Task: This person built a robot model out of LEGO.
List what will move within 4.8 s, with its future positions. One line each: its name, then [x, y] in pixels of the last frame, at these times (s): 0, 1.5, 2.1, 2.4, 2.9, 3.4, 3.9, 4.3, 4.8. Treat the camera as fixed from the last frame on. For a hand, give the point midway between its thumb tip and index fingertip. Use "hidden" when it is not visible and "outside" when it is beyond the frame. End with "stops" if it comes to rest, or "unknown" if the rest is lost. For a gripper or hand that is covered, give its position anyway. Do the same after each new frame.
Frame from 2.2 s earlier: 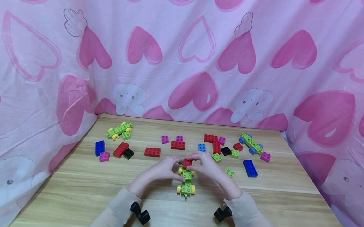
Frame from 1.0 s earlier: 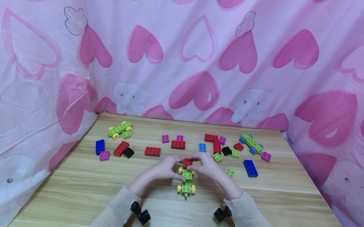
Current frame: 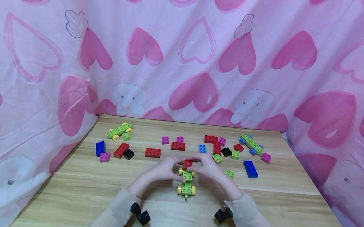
small red square brick: [188, 164] [188, 164] [185, 164] [179, 161] [167, 157] [162, 156] stops
green yellow-wheeled car base with green brick on top: [187, 181] [187, 182] [184, 181] [178, 178] [165, 175] [160, 173] stops
left hand: [188, 173] [187, 170] [184, 170] [177, 167] [165, 163] [160, 162] [158, 161] stops
right hand: [187, 165] [190, 166] [187, 166] [181, 162] [168, 158] [163, 158] stops

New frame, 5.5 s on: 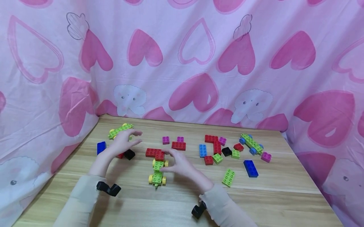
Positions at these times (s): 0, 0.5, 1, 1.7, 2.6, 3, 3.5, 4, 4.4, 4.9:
green yellow-wheeled car base: [121, 130] [121, 130] [122, 130] [123, 129] [121, 122] [130, 118] [152, 123] [175, 139] [186, 151] [191, 160]
left hand: [141, 137] [122, 127] [119, 128] [119, 130] [117, 122] [126, 118] [150, 123] [174, 142] [185, 155] [191, 165]

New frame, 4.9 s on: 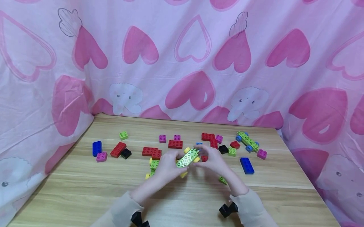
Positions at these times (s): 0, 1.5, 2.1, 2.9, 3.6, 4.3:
green yellow-wheeled car base: [188, 158] [190, 176] stops
left hand: [187, 164] [192, 181] [189, 173] [189, 177] stops
right hand: [194, 156] [194, 172] [193, 170] [194, 171] [193, 172] [193, 167]

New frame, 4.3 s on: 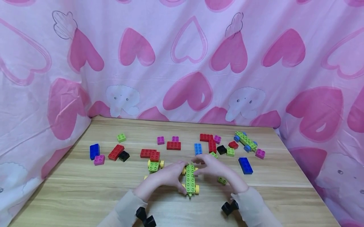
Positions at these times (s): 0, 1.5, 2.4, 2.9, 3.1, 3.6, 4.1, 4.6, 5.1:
small magenta square brick: [175, 139] [175, 139] [176, 138] [179, 139] [181, 139] [182, 138] [184, 137] [188, 139] [193, 150]
right hand: [192, 168] [177, 138] [175, 138] [178, 137] [180, 137] [181, 139] [183, 138] [187, 140] [193, 151]

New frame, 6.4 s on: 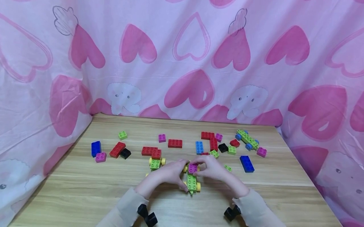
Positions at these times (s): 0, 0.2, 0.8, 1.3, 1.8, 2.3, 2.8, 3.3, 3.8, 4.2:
right hand: [191, 170] [190, 171] [191, 170] [191, 171] [191, 171] [191, 170] [203, 168] [220, 170] [224, 173] [225, 174]

